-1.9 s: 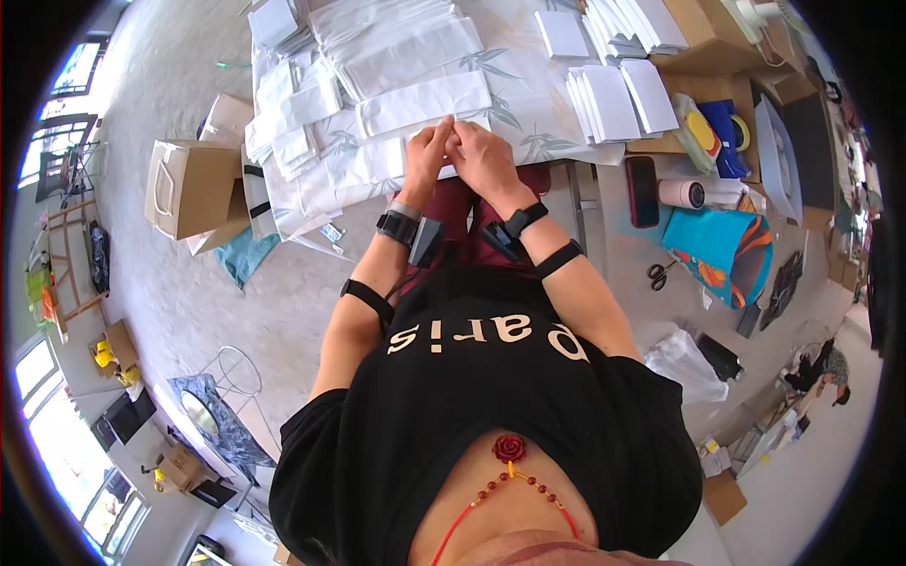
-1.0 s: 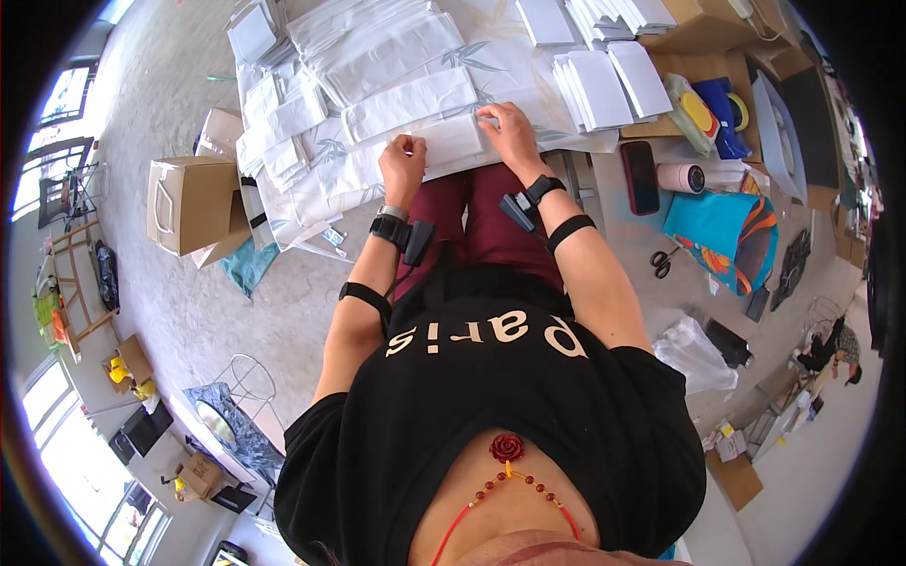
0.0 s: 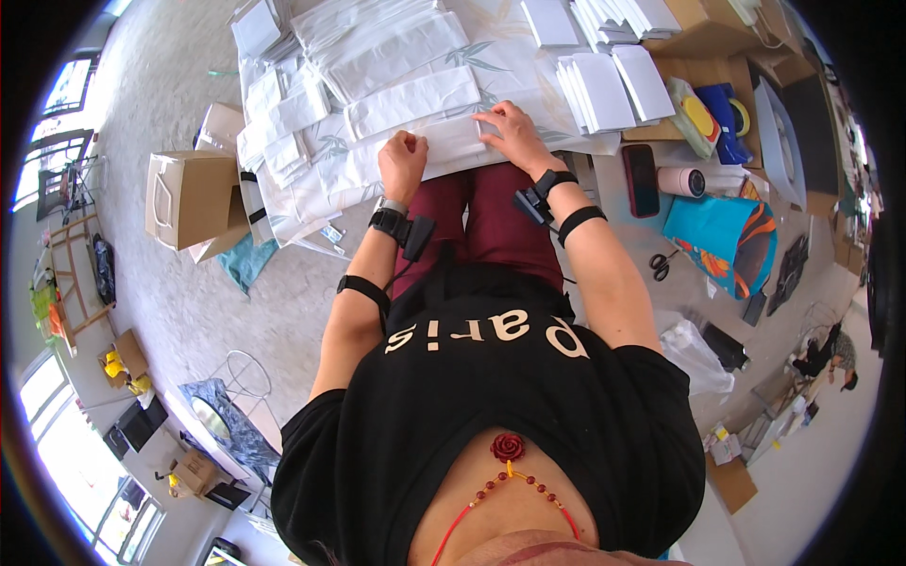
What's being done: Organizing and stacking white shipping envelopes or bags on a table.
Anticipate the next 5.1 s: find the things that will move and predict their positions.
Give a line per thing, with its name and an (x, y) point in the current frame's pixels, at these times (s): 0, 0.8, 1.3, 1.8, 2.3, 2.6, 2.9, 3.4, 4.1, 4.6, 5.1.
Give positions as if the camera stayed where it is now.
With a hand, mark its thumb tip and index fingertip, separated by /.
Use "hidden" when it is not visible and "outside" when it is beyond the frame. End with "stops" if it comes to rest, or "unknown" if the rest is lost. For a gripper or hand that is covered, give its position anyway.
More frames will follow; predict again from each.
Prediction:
long white paper strip: (444, 141) (434, 143) (416, 153) hidden hidden hidden hidden hidden (395, 152) (396, 147) (408, 142)
long white paper strip: (354, 167) (349, 168) (354, 174) (378, 136) (447, 138) (452, 138) (453, 137) (436, 145) (487, 134) stops
left hand: (423, 139)/(415, 144) (335, 177)/(322, 181) (351, 154)/(342, 154) (403, 167)/(350, 146) (399, 169)/(390, 154) (400, 169)/(394, 156) (399, 168)/(394, 157) (398, 169)/(393, 158) (383, 157)/(378, 158) (394, 147)/(394, 149) (406, 142)/(406, 141)
right hand: (480, 137)/(473, 118) (482, 146)/(477, 111) (386, 152)/(406, 127) (443, 95)/(449, 86) (524, 99)/(526, 97) (534, 107)/(536, 105) (539, 113)/(546, 108) (522, 117)/(532, 94) (430, 153)/(424, 132) (426, 160)/(416, 133) (426, 163)/(418, 130)

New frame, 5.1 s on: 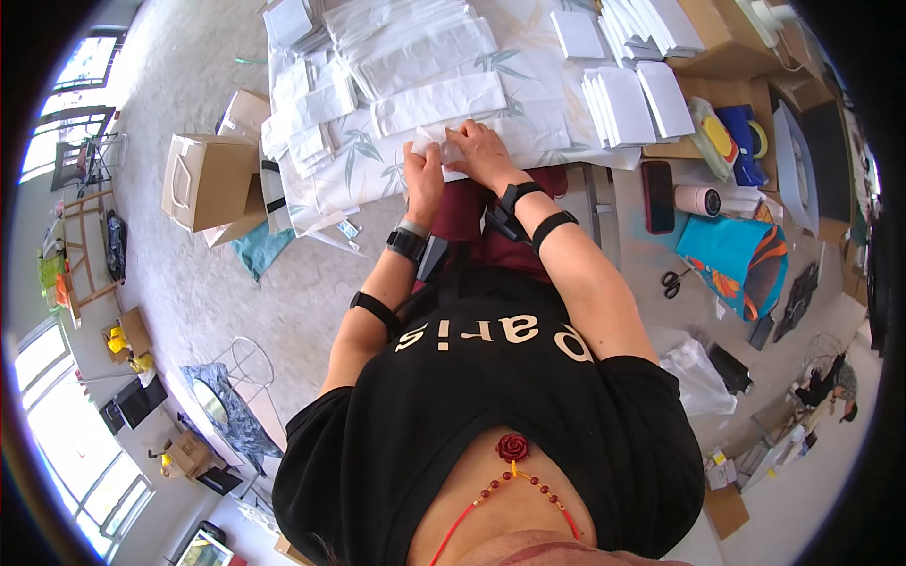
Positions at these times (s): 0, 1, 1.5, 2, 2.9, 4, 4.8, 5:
long white paper strip: (433, 143) (476, 139) (483, 142) (475, 145) (465, 145) (465, 145) hidden hidden
long white paper strip: (439, 102) (439, 102) (439, 102) (439, 102) (430, 105) (391, 112) (449, 132) (452, 132)
left hand: (431, 142)/(431, 141) (451, 143)/(432, 120) (488, 182)/(473, 135) (467, 139)/(466, 118) (470, 96)/(467, 95) (395, 113)/(393, 109) (448, 139)/(444, 137) (448, 140)/(443, 137)
right hand: (450, 164)/(444, 132) (507, 138)/(512, 121) (509, 139)/(512, 122) (488, 148)/(485, 143) (484, 146)/(482, 144) (481, 147)/(480, 142) (457, 143)/(463, 136) (460, 139)/(465, 134)

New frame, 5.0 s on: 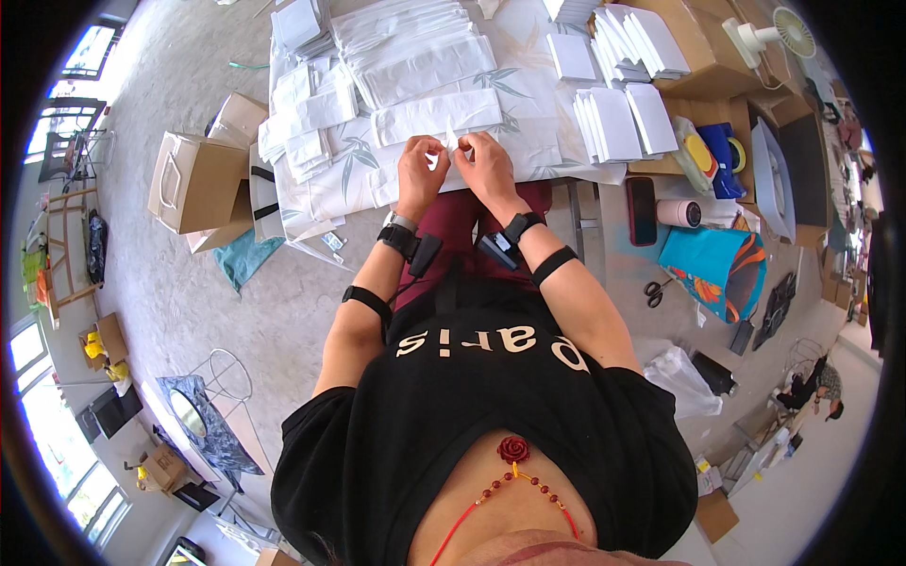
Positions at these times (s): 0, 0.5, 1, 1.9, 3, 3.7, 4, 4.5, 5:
long white paper strip: (529, 147) (529, 147) (529, 147) (529, 147) (529, 147) (521, 150) (520, 148) (512, 141) (476, 151)
long white paper strip: (449, 144) (441, 154) (417, 167) (427, 158) (415, 160) (388, 164) stops
left hand: (445, 152)/(440, 149) (419, 147)/(415, 142) (364, 181)/(347, 184) (385, 166)/(360, 161) (471, 158)/(468, 133) (499, 165)/(496, 138) (497, 165)/(494, 137) (499, 166)/(497, 139) (468, 133)/(471, 135)
right hand: (457, 152)/(462, 147) (464, 154)/(469, 155) (484, 161)/(485, 168) (491, 167)/(489, 177) (545, 156)/(557, 143) (545, 149)/(556, 144) (544, 145)/(548, 145) (525, 130)/(534, 130) (481, 140)/(486, 137)

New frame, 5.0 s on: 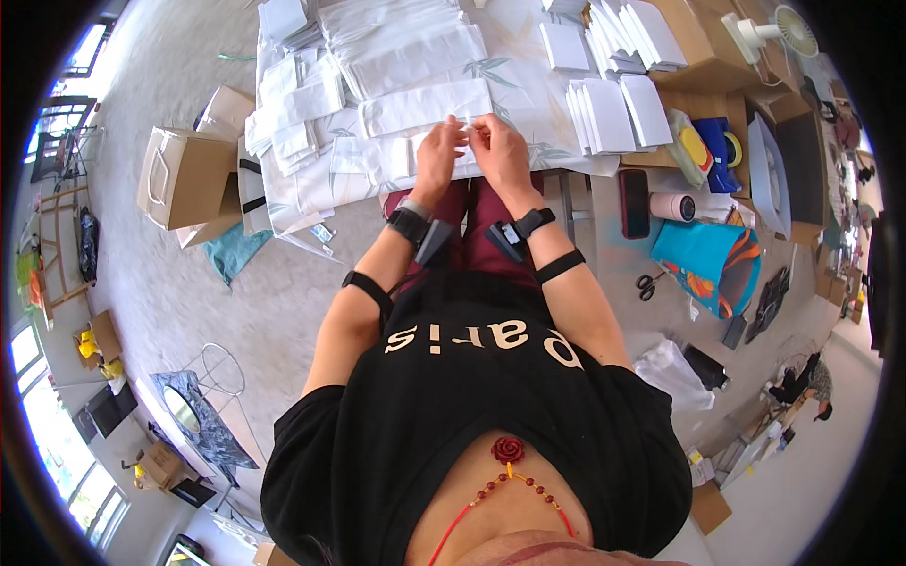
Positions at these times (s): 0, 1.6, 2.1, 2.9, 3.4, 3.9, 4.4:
long white paper strip: (464, 143) (455, 145) (443, 149) hidden hidden hidden hidden
long white paper strip: (372, 158) (372, 158) (360, 156) (398, 136) (449, 137) (468, 141) (472, 141)
left hand: (457, 124)/(460, 125) (432, 142)/(426, 145) (349, 160)/(326, 160) (425, 145)/(379, 117) (400, 172)/(386, 152) (402, 172)/(399, 156) (402, 172)/(401, 155)
right hand: (470, 131)/(476, 127) (489, 149)/(486, 130) (489, 153)/(484, 128) (436, 112)/(443, 92) (515, 111)/(515, 97) (537, 124)/(539, 111) (542, 133)/(546, 124)

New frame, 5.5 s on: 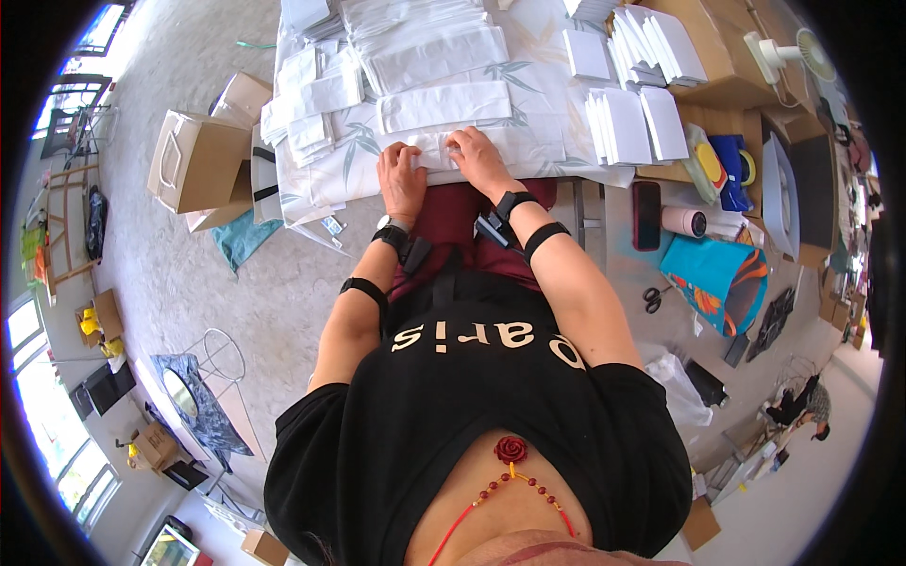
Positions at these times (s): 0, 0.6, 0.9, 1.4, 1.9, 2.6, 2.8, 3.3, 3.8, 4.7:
long white paper strip: (429, 153) (416, 149) (426, 145) (439, 142) (473, 147) (478, 146) (481, 146) (477, 156) (470, 151) (470, 151)
left hand: (416, 167)/(416, 152) (407, 150)/(404, 151) (421, 146)/(420, 142) (436, 144)/(431, 145) (448, 132)/(448, 136) (471, 166)/(453, 132) (482, 180)/(463, 137) (482, 187)/(465, 140) (478, 112)/(477, 103) (471, 99)/(467, 97)
right hand: (452, 154)/(449, 143) (445, 165)/(439, 139) (444, 165)/(439, 138) (451, 163)/(448, 132) (490, 137)/(506, 128) (499, 146)/(506, 128) (500, 145)/(506, 128) (484, 149)/(483, 142) (480, 155)/(479, 148) (478, 156)/(480, 149)

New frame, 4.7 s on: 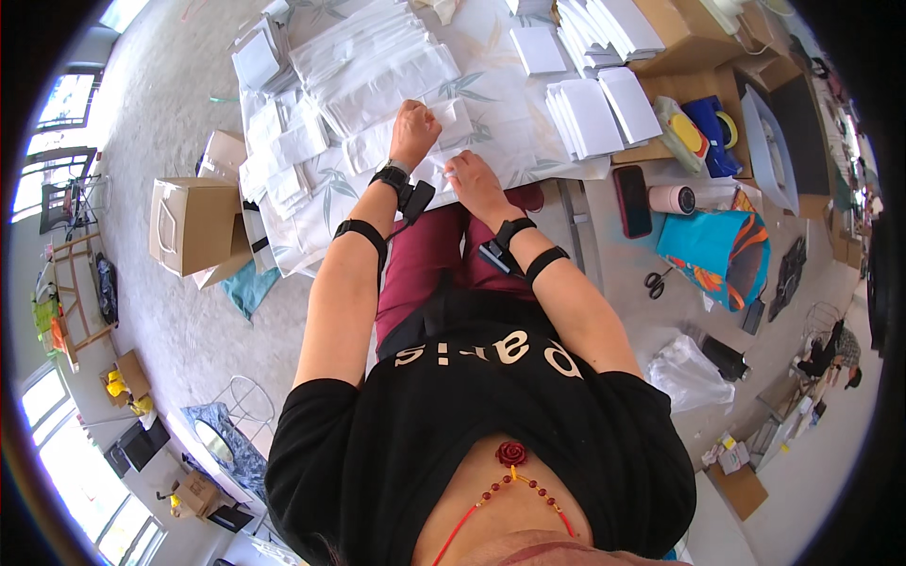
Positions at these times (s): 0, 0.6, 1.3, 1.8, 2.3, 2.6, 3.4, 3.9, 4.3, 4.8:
long white paper strip: (396, 137) (370, 143) (367, 189) (386, 195) (391, 191) (396, 185) stops
left hand: (432, 121)/(429, 120) (314, 139)/(321, 133) (381, 161)/(378, 159) (354, 175)/(352, 173) (371, 194)/(330, 192) (372, 199)/(333, 187) (367, 197)/(334, 191) stops
right hand: (449, 177)/(450, 170) (451, 176)/(449, 168) (392, 170)/(396, 157) (442, 159)/(445, 157) (474, 171)/(476, 178) stops

